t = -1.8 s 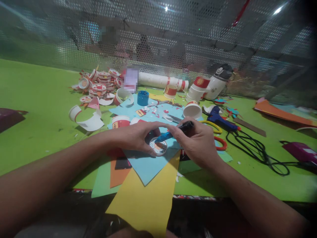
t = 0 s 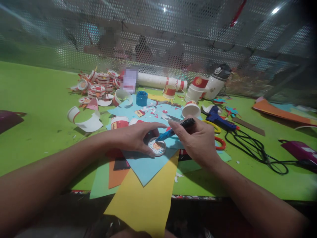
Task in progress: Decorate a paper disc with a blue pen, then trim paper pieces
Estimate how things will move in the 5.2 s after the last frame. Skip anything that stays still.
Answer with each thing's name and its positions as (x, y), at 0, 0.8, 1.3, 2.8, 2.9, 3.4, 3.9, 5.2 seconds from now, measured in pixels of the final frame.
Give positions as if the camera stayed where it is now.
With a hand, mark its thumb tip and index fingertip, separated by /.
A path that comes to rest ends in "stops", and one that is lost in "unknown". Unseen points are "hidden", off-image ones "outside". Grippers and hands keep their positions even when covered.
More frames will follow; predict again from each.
blue pen with black end: (175, 131) (173, 132) (182, 127) (185, 127) (184, 129) (187, 120) (193, 118) (179, 121)
left hand: (157, 156)/(167, 127) (157, 156)/(167, 129) (156, 156)/(167, 128) (152, 157)/(162, 133) (151, 156)/(162, 133) (153, 156)/(161, 138) (154, 157)/(160, 141) (154, 157)/(157, 140)
right hand: (170, 122)/(180, 135) (168, 125)/(181, 136) (176, 118)/(192, 136) (191, 105)/(189, 121) (189, 106)/(185, 120) (196, 111)/(194, 116) (196, 105)/(199, 113) (176, 113)/(184, 117)

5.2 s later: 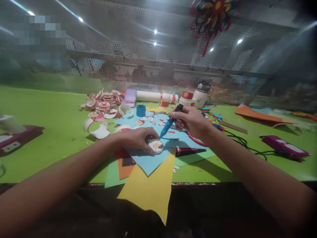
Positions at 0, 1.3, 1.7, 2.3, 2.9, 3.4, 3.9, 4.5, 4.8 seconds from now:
blue pen with black end: (171, 121) (169, 130) (167, 131) (166, 132) (166, 134) (169, 131) (168, 132) (167, 134) (171, 130)
right hand: (168, 115)/(175, 118) (167, 128)/(168, 130) (165, 130)/(167, 131) (164, 131)/(166, 132) (164, 134)/(165, 136) (168, 129)/(168, 132) (167, 130)/(168, 132) (164, 132)/(168, 136) (168, 126)/(173, 132)

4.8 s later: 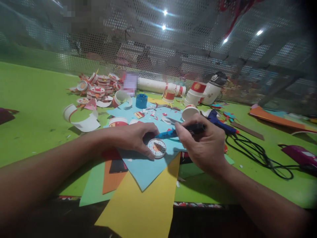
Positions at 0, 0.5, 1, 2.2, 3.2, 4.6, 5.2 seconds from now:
blue pen with black end: (178, 132) (176, 133) (175, 135) (176, 135) (184, 131) (208, 96) (150, 85)
right hand: (176, 125)/(182, 135) (173, 127)/(178, 135) (171, 129)/(176, 138) (171, 128)/(179, 139) (175, 123)/(187, 137) (213, 91)/(210, 98) (147, 78)/(150, 79)

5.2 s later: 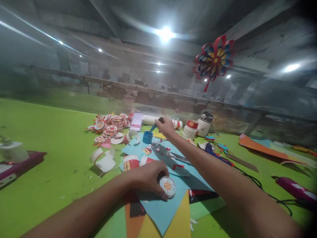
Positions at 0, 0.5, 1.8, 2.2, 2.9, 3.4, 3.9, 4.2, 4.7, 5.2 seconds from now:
blue pen with black end: (156, 125) (155, 124) (169, 125) (187, 146) (185, 168) (183, 169) stops
right hand: (154, 121)/(156, 120) (153, 121)/(154, 120) (170, 118)/(170, 119) (195, 134)/(194, 138) (186, 160)/(188, 165) (183, 162)/(185, 167) (182, 163)/(184, 166) (183, 163)/(184, 167) (182, 163)/(184, 168) (183, 160)/(187, 168)

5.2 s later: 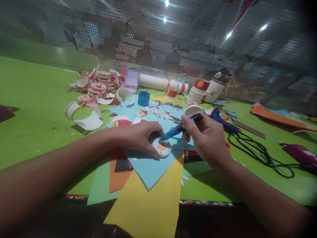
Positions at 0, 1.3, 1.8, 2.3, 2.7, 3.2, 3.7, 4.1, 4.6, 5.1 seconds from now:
blue pen with black end: (180, 128) (180, 130) (188, 127) (183, 130) (182, 130) (183, 130) (182, 132) (180, 132) (180, 131) (187, 126)
right hand: (182, 117)/(186, 127) (177, 125)/(182, 130) (188, 119)/(192, 128) (181, 122)/(186, 131) (178, 123)/(185, 131) (182, 121)/(190, 131) (180, 124)/(186, 132) (178, 124)/(184, 132) (178, 123)/(185, 132) (188, 112)/(193, 128)

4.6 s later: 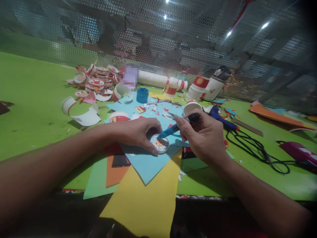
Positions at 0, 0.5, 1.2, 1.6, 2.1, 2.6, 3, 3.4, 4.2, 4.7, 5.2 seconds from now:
blue pen with black end: (178, 127) (185, 122) (180, 125) (179, 127) (182, 129) (196, 120) (195, 121) (194, 119) (181, 126) (179, 126) (181, 124)
right hand: (175, 118)/(183, 128) (186, 107)/(190, 123) (178, 114)/(186, 128) (175, 119)/(187, 131) (180, 117)/(193, 131) (203, 104)/(205, 119) (200, 103)/(197, 115) (201, 100)/(203, 119) (180, 114)/(185, 123) (177, 116)/(183, 125) (181, 113)/(184, 123)

